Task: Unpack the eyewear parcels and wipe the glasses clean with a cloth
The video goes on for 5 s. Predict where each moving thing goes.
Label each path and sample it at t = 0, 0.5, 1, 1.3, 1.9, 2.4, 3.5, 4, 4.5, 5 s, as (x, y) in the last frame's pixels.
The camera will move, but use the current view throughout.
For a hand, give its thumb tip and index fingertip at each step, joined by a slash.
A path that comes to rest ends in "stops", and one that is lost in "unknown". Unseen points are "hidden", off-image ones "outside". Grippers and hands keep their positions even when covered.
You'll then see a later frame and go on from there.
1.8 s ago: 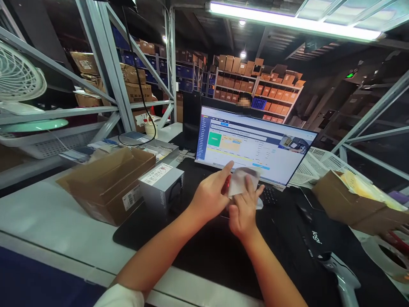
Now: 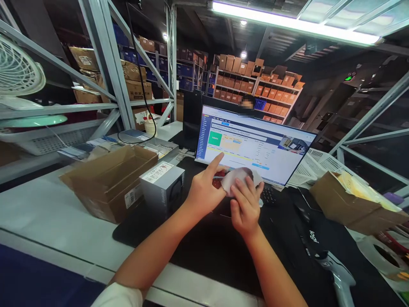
red mirrored sunglasses with grey arms: (226, 179) (232, 182) (238, 181) (207, 164) (241, 187) (246, 198) (249, 203) (248, 203) (236, 190) (244, 200)
light grey cleaning cloth: (240, 179) (245, 174) (258, 182) (255, 189) (256, 205) (261, 206) (262, 223) (265, 221) (245, 199) (262, 195)
left hand: (224, 181)/(224, 154) (228, 184)/(233, 162) (225, 174)/(220, 155) (209, 163)/(205, 159) (240, 189)/(234, 179) (247, 199)/(249, 186) (249, 209)/(253, 193) (250, 208)/(251, 194) (239, 191)/(229, 180) (245, 203)/(238, 194)
right hand: (237, 198)/(235, 185) (240, 197)/(240, 178) (266, 191)/(260, 176) (268, 177)/(256, 175) (273, 182)/(250, 181) (275, 182)/(251, 190) (250, 212)/(253, 221) (258, 208)/(258, 215) (242, 185)/(228, 184) (250, 188)/(246, 190)

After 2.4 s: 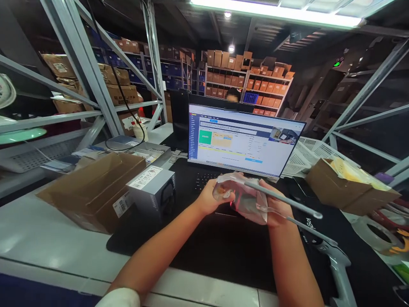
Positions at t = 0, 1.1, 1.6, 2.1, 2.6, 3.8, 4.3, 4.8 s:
red mirrored sunglasses with grey arms: (235, 194) (238, 199) (237, 200) (224, 188) (233, 197) (241, 209) (239, 202) (239, 207)
light grey cleaning cloth: (251, 201) (253, 218) (256, 216) (234, 196) (251, 190) (319, 194) (315, 193) (286, 199)
left hand: (236, 196)/(239, 182) (237, 206)/(242, 189) (239, 205)/(239, 190) (226, 189)/(216, 178) (234, 201)/(226, 192) (242, 207)/(246, 193) (240, 203)/(245, 192) (246, 214)/(254, 198)
right hand: (262, 176)/(241, 187) (240, 209)/(245, 217) (248, 204)/(250, 210) (229, 182)/(217, 182) (238, 184)/(235, 186) (333, 183)/(307, 182) (328, 178)/(312, 177) unknown

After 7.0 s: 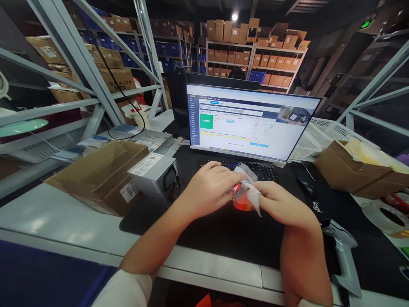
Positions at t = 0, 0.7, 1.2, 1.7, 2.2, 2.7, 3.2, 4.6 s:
red mirrored sunglasses with grey arms: (242, 194) (241, 186) (228, 159) (239, 167) (241, 171) (197, 146) (200, 144) (233, 168)
light grey cleaning cloth: (251, 189) (258, 187) (245, 176) (250, 180) (249, 180) (308, 168) hidden (330, 198)
left hand: (234, 186)/(247, 179) (227, 180)/(241, 167) (211, 160)/(215, 151) (227, 168)/(230, 162) (226, 170)/(231, 161) (197, 142)/(188, 132) (205, 141)/(201, 136) (233, 168)/(228, 156)
right hand: (245, 194)/(247, 207) (253, 187)/(253, 197) (254, 159)/(245, 158) (250, 167)/(246, 166) (247, 169)/(244, 166) (317, 151)/(308, 154) (291, 165)/(292, 163) (254, 177)/(248, 169)

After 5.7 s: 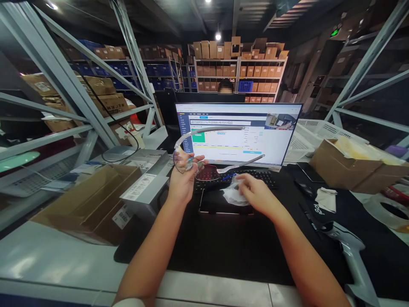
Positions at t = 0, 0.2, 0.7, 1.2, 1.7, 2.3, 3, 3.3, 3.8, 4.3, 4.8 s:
red mirrored sunglasses with grey arms: (197, 168) (201, 169) (215, 184) (219, 190) (223, 208) (198, 172) (204, 179) (204, 179) (206, 182) (214, 187) (225, 187)
white protective paper strip: (234, 189) (235, 187) (242, 187) (234, 183) (241, 204) (274, 186) (280, 179) (279, 179) (279, 179) (270, 181) (241, 183)
left hand: (199, 163)/(192, 156) (203, 163)/(196, 157) (219, 178)/(222, 171) (220, 185)/(226, 177) (224, 208)/(233, 196) (198, 171)/(190, 160) (208, 178)/(197, 165) (209, 179)/(198, 164) (206, 179)/(198, 164) (211, 184)/(207, 170) (220, 184)/(216, 173)
right hand: (241, 185)/(233, 180) (237, 185)/(234, 183) (243, 186)/(238, 185) (243, 202)/(246, 207) (247, 188)/(232, 195) (267, 178)/(267, 183) (276, 176)/(278, 180) (273, 179)/(276, 181) (275, 177)/(279, 180) (267, 179)/(274, 183) (248, 180)/(253, 189)

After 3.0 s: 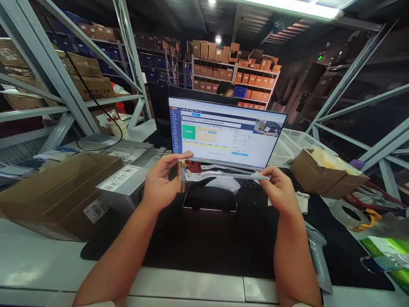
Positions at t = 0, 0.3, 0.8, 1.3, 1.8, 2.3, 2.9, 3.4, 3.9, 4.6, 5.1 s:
red mirrored sunglasses with grey arms: (190, 173) (191, 174) (193, 176) (200, 182) (210, 182) (219, 187) (221, 183) (205, 177) (207, 177) (209, 178) (210, 174)
translucent white protective bag: (224, 182) (224, 182) (224, 182) (224, 182) (224, 182) (224, 182) (229, 182) (231, 182) (258, 210) (228, 194) (227, 188)
white protective paper strip: (261, 179) (260, 179) (261, 179) (253, 181) (226, 180) (239, 192) (230, 186) (210, 177) (213, 178) (218, 173) (218, 172)
left hand: (195, 172)/(185, 158) (195, 173)/(186, 158) (193, 173)/(186, 159) (197, 178)/(195, 164) (206, 178)/(203, 169) (219, 190)/(214, 177) (220, 184)/(214, 174) (204, 180)/(202, 166) (205, 181)/(201, 164) (204, 175)/(199, 175) (208, 176)/(199, 172)
right hand: (258, 176)/(259, 180) (255, 178)/(258, 180) (258, 177)/(261, 180) (250, 179)/(256, 183) (233, 177)/(237, 187) (234, 195)/(232, 200) (244, 184)/(231, 178) (225, 176)/(231, 178) (265, 202)/(271, 206) (230, 184)/(232, 197) (230, 180)/(228, 188)

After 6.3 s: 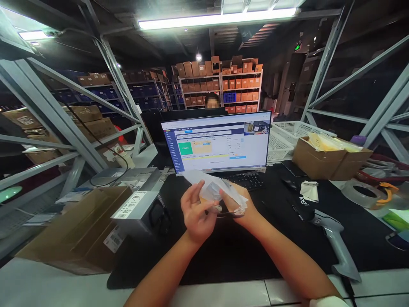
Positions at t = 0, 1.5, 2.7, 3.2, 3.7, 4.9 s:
red mirrored sunglasses with grey arms: (221, 198) (237, 187) (223, 206) (218, 203) (218, 204) (261, 201)
translucent white protective bag: (208, 184) (234, 191) (214, 230) (218, 213) (217, 213) (262, 205)
left hand: (216, 203)/(214, 205) (218, 201)/(214, 190) (201, 223)/(208, 226) (204, 209)/(208, 211) (202, 209)/(207, 213) (222, 193)/(223, 187)
right hand: (218, 192)/(216, 196) (240, 181)/(243, 189) (220, 211)/(230, 221) (224, 195)/(231, 205) (224, 195)/(234, 204) (245, 184)/(249, 191)

